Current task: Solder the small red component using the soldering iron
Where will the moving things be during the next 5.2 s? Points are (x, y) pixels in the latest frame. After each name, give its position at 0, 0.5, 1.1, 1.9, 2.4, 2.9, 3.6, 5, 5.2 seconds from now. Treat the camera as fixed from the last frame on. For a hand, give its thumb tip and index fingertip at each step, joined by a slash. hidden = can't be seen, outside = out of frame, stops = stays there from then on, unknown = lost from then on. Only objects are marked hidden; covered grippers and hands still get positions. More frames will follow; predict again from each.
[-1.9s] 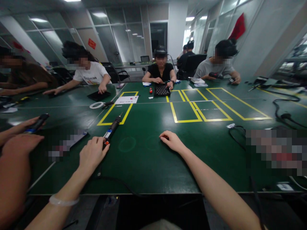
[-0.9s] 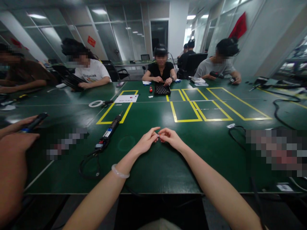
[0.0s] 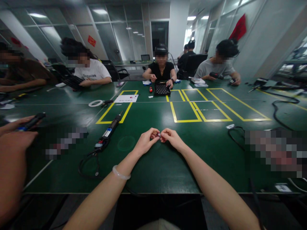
black soldering iron with blue label and cord: (107, 132) (107, 132) (107, 132) (109, 132) (122, 132) (148, 130) (161, 127) (106, 130) (107, 130)
small red component: (159, 135) (158, 135) (159, 134) (158, 136) (157, 137) (155, 140) (161, 136) hidden hidden
left hand: (160, 137)/(160, 134) (158, 136)/(159, 134) (146, 134)/(147, 129) (112, 145)/(105, 143) (125, 145)/(118, 142) (149, 145)/(143, 141) (163, 140)/(156, 128) (107, 141)/(98, 138) (106, 141)/(100, 140)
right hand: (161, 133)/(161, 136) (159, 137)/(161, 134) (160, 136)/(161, 134) (159, 138)/(160, 135) (159, 139)/(159, 137) (157, 142)/(158, 140) (163, 136)/(163, 138) stops

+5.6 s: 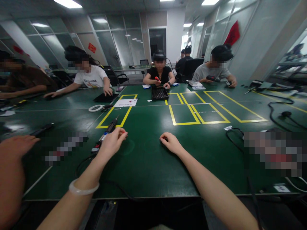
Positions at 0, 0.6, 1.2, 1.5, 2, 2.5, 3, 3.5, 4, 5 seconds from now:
left hand: (127, 133)/(126, 134) (158, 139)/(158, 139) (158, 141)/(159, 137) (158, 140)/(159, 138) (158, 140)/(158, 138) (158, 140)/(158, 137) (157, 139)/(157, 137) (157, 139)/(157, 138) (158, 141)/(159, 137) (141, 134)/(142, 130)

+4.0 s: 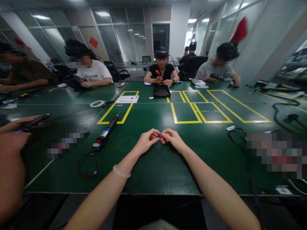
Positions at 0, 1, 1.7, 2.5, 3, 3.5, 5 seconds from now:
black soldering iron with blue label and cord: (105, 133) (105, 133) (104, 133) (139, 128) (158, 128) (159, 128) (121, 131)
left hand: (160, 139)/(161, 134) (143, 130)/(144, 127) (107, 145)/(100, 143) (141, 141)/(134, 138) (158, 143)/(152, 137) (159, 143)/(153, 133) (120, 141)/(113, 135)
right hand: (162, 134)/(162, 135) (161, 137)/(162, 134) (160, 139)/(160, 136) (159, 141)/(159, 139) (161, 141)/(161, 140) (161, 140)/(159, 140) (163, 137)/(161, 138)

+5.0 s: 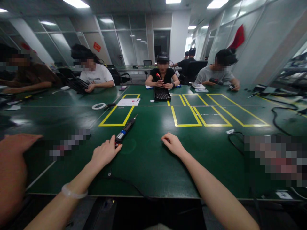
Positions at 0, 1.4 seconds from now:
black soldering iron with blue label and cord: (122, 134) (103, 137)
left hand: (121, 143)/(115, 137) (133, 137)/(134, 136)

